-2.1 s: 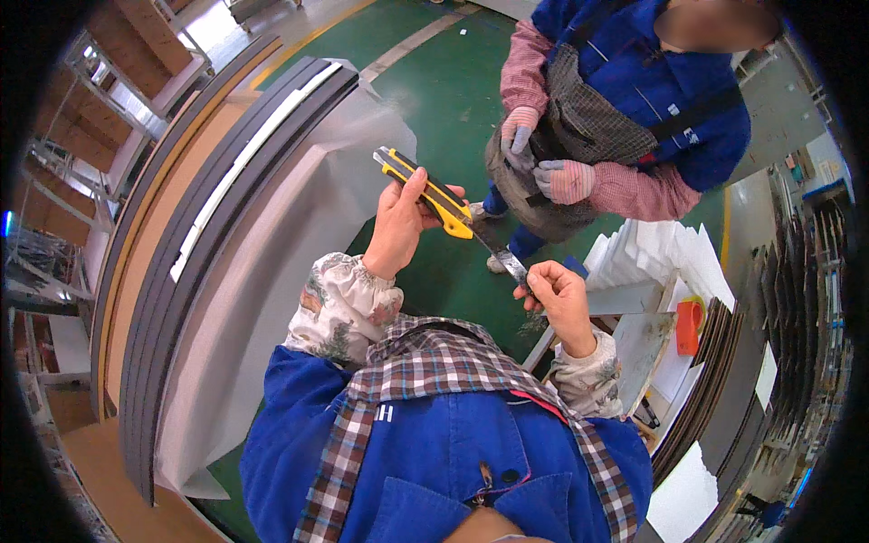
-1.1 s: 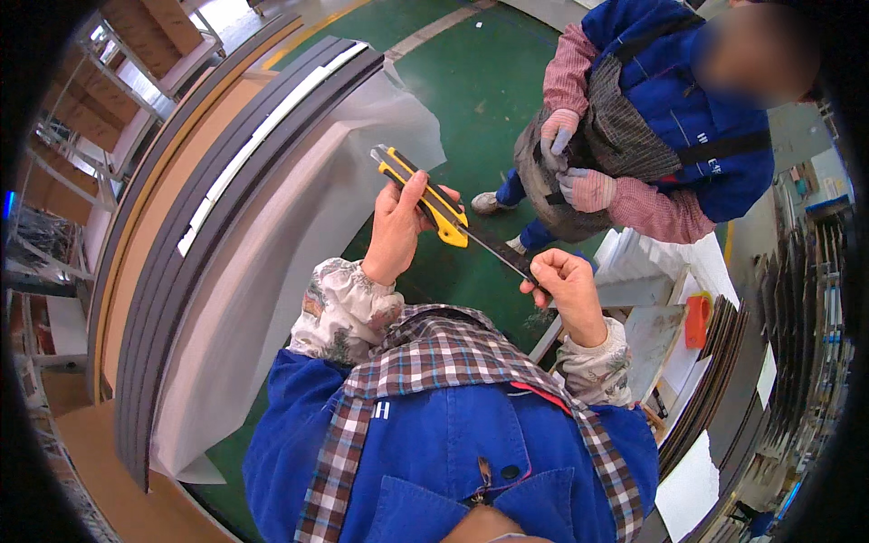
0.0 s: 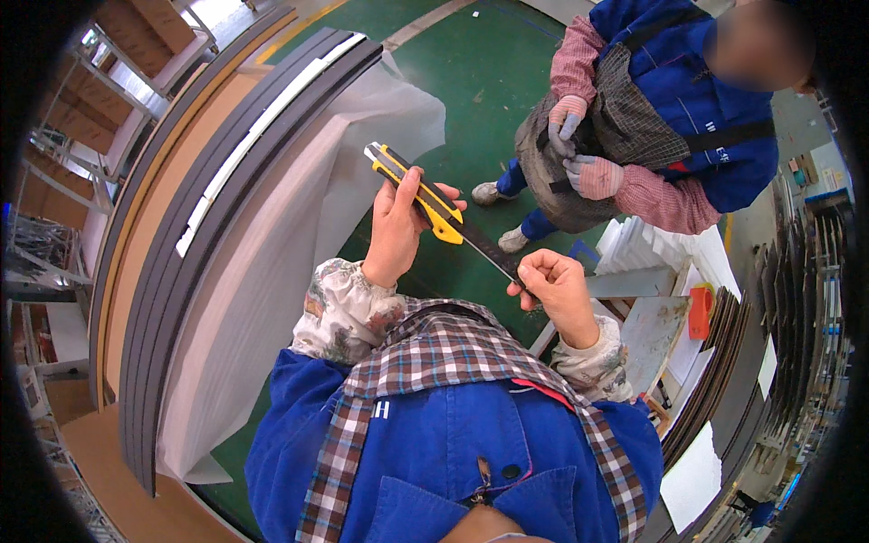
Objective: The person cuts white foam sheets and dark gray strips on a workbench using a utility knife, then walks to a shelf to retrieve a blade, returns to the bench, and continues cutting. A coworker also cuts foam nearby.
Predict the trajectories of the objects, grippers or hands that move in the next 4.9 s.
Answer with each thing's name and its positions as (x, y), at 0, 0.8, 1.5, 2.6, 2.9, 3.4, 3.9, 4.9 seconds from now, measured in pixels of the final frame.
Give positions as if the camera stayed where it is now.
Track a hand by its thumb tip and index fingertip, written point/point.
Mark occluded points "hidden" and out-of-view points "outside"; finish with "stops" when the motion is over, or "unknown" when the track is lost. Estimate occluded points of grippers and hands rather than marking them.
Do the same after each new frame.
yellow and black utility knife: (415, 191) (400, 191) (409, 185) (430, 207) (437, 217) (450, 222) (566, 314) hidden
dark snap-off blade: (493, 254) (487, 259) (485, 256) (473, 263) hidden hidden hidden hidden
left hand: (411, 170)/(424, 175) (378, 171)/(402, 165) (396, 167)/(416, 164) (431, 187)/(438, 196) (434, 197)/(446, 203) (451, 216)/(458, 212) (558, 322)/(566, 310) (317, 394)/(321, 382)
right hand: (523, 265)/(518, 270) (528, 281)/(527, 283) (516, 275)/(515, 278) (479, 268)/(470, 249) (467, 270)/(470, 260) (466, 262)/(457, 272) (562, 335)/(558, 322) (458, 279)/(450, 282)

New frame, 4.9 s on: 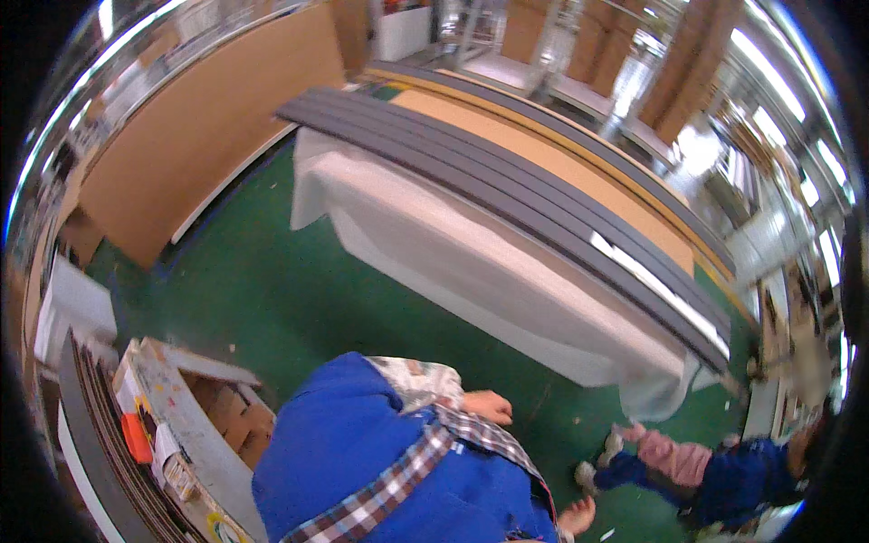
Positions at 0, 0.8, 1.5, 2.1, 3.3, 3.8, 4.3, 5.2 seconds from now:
white foam wrapping sheet: (482, 271) (482, 271) (342, 175) (321, 108) (331, 82) (323, 85) (335, 85) (358, 52)
left hand: (505, 424)/(505, 419) (292, 227)/(298, 249) (299, 190)/(299, 196) (290, 101)/(289, 106) (330, 93)/(335, 95) (327, 100)/(329, 104) (326, 103)/(327, 107) (373, 74)/(374, 80)
right hand: (590, 499)/(585, 494) (372, 241)/(372, 246) (316, 196)/(323, 205) (304, 147)/(305, 153) (295, 86)/(305, 87) (271, 125)/(270, 130) (265, 120)/(264, 124) (366, 80)/(366, 91)

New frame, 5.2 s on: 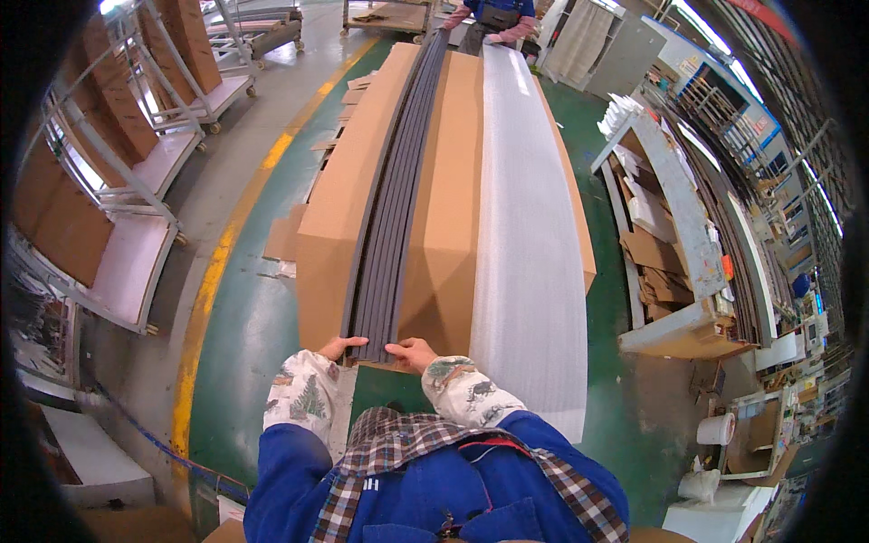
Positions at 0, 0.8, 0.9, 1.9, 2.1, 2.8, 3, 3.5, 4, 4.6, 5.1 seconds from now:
long dark gray trim strip: (403, 224) (431, 226) (431, 226) (467, 227) (467, 227) (467, 227) (467, 227) (467, 227) (467, 227) (467, 227) (461, 231)
long dark gray trim strip: (392, 224) (414, 224) (414, 225) (424, 224) (430, 226) (440, 224) (438, 223) (440, 220) (440, 220) (440, 220) (437, 227)
gray trim strip with yellow wood back: (380, 224) (399, 223) (399, 224) (411, 222) (412, 224) (418, 220) (417, 220) (412, 222) (406, 211) (410, 217) (414, 224)
long dark gray trim strip: (364, 224) (373, 221) (373, 221) (398, 220) (398, 222) (401, 217) (402, 217) (394, 218) (385, 207) (393, 215) (395, 220)
left hand: (365, 340)/(366, 342) (377, 341)/(370, 329) (378, 342)/(371, 330) (394, 347)/(391, 337) (394, 347)/(392, 339) (393, 346)/(392, 340) (393, 346)/(393, 344) (374, 351)/(377, 353) (361, 354)/(365, 355) (379, 361)/(363, 337) (333, 348)/(367, 345)
right hand: (388, 344)/(392, 348) (388, 354)/(426, 336) (389, 351)/(425, 334) (401, 344)/(408, 347) (404, 347)/(434, 350) (407, 353)/(435, 341) (420, 357)/(431, 338) (383, 330)/(387, 330) (367, 346)/(378, 345) (403, 350)/(419, 334) (449, 348)/(439, 354)

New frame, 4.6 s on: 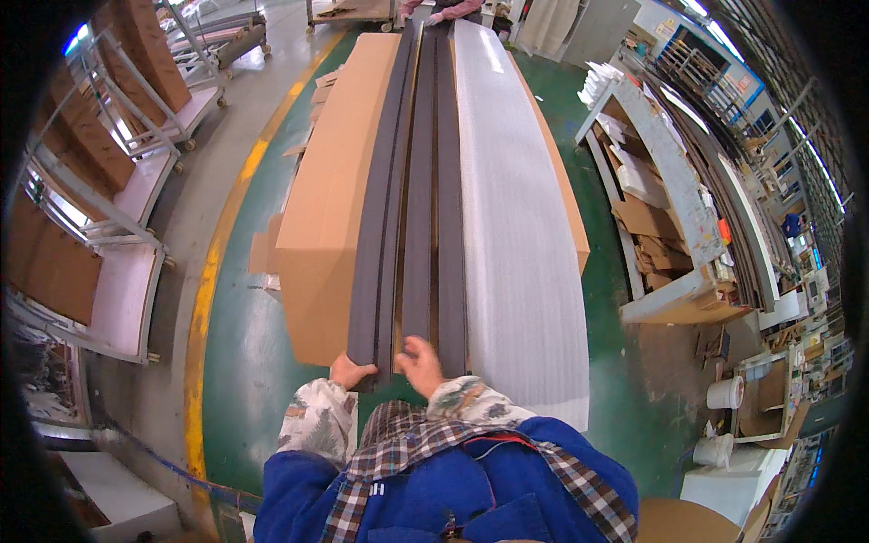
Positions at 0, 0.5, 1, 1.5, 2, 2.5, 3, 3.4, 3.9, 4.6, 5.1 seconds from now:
long dark gray trim strip: (451, 217) (445, 225) (445, 220) (445, 218) (448, 218) (446, 219) (451, 221) (539, 283) (596, 290) (606, 287) (597, 271)
long dark gray trim strip: (418, 217) (418, 224) (419, 218) (418, 218) (421, 219) (419, 220) (423, 219) (497, 275) (560, 279) (558, 276) (558, 257)
gray trim strip with yellow wood back: (390, 217) (394, 223) (400, 216) (399, 218) (398, 219) (395, 220) (403, 217) (464, 270) (537, 279) (533, 277) (513, 257)
long dark gray trim strip: (372, 217) (374, 223) (382, 215) (380, 218) (378, 220) (376, 221) (387, 215) (444, 262) (517, 273) (512, 273) (498, 255)
left hand: (375, 369)/(357, 345) (328, 361)/(362, 353) (355, 355)/(379, 341) (367, 367)/(384, 351) (374, 371)/(390, 354) (360, 378)/(375, 368) (369, 364)/(390, 362) (438, 400)/(459, 396) (521, 383)/(526, 386) (509, 388)/(510, 392) (508, 391)/(488, 385)
right hand: (398, 357)/(413, 337) (445, 348)/(436, 353) (445, 349)/(426, 350) (444, 351)/(427, 350) (446, 352)/(430, 352) (447, 354)/(432, 354) (444, 366)/(433, 367) (522, 394)/(509, 392) (574, 376)/(560, 373) (570, 381)/(576, 377) (532, 384)/(557, 355)

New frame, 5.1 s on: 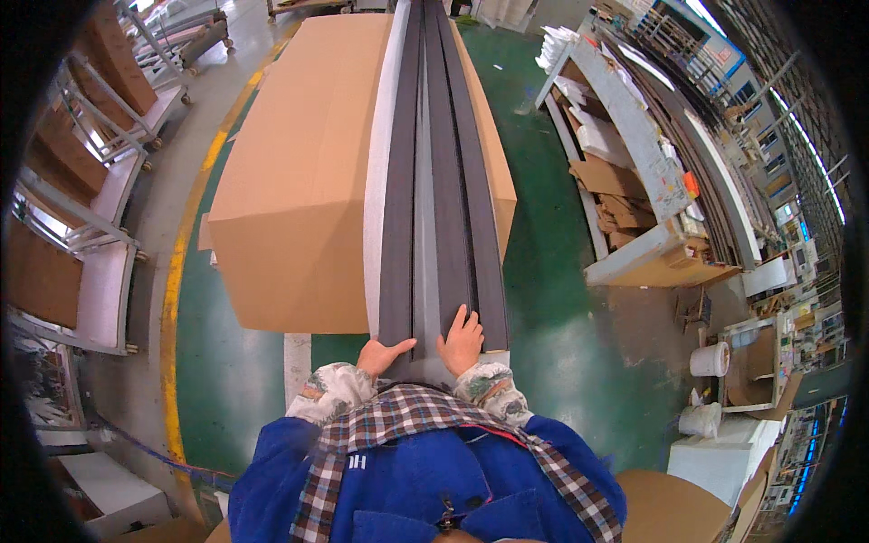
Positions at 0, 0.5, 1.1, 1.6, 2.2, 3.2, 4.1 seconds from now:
long dark gray trim strip: (449, 197) (449, 202) (449, 202) (449, 202) (449, 202) (449, 202) (454, 228)
gray trim strip with yellow wood back: (409, 204) (408, 204) (412, 199) (414, 205) (421, 205) (427, 206) (425, 228)
long dark gray trim strip: (396, 204) (391, 203) (393, 205) (394, 207) (398, 208) (402, 210) (397, 229)
left hand: (410, 343)/(396, 339) (407, 358)/(380, 340) (418, 355)/(410, 334) (410, 345)/(393, 309) (401, 333)/(381, 311) (401, 347)/(385, 323) (422, 385)/(406, 328)
right hand: (441, 338)/(466, 305) (392, 346)/(414, 319) (425, 325)/(422, 323) (433, 329)/(432, 327) (429, 332)/(431, 330) (435, 340)/(451, 318) (434, 373)/(444, 334)

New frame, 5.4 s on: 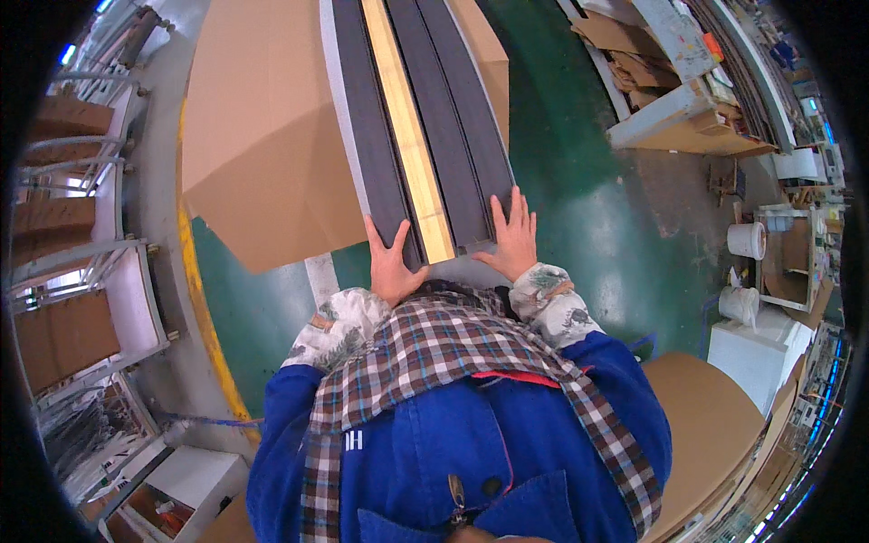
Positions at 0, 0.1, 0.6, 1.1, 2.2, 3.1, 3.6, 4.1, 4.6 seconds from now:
long dark gray trim strip: (472, 109) (468, 98) (468, 98) (459, 70) (446, 41) stops
long dark gray trim strip: (440, 115) (424, 58) stops
long dark gray trim strip: (372, 129) (371, 131) (367, 114) (364, 100) (246, 41) stops
left hand: (429, 266)/(406, 221) (430, 268)/(405, 222) (428, 266)/(391, 219) (413, 232)/(386, 209) (421, 239)/(396, 207) (514, 214)/(498, 177) (507, 214)/(488, 195) (608, 106)/(600, 97) (594, 28)/(581, 23)
right hand: (480, 254)/(495, 197) (470, 256)/(471, 198) (467, 248)/(478, 191) (505, 187)/(495, 195) (448, 200)/(473, 156) (577, 240)/(580, 229) (643, 182)/(641, 176) (705, 88)/(708, 85) (703, 61)/(706, 50)

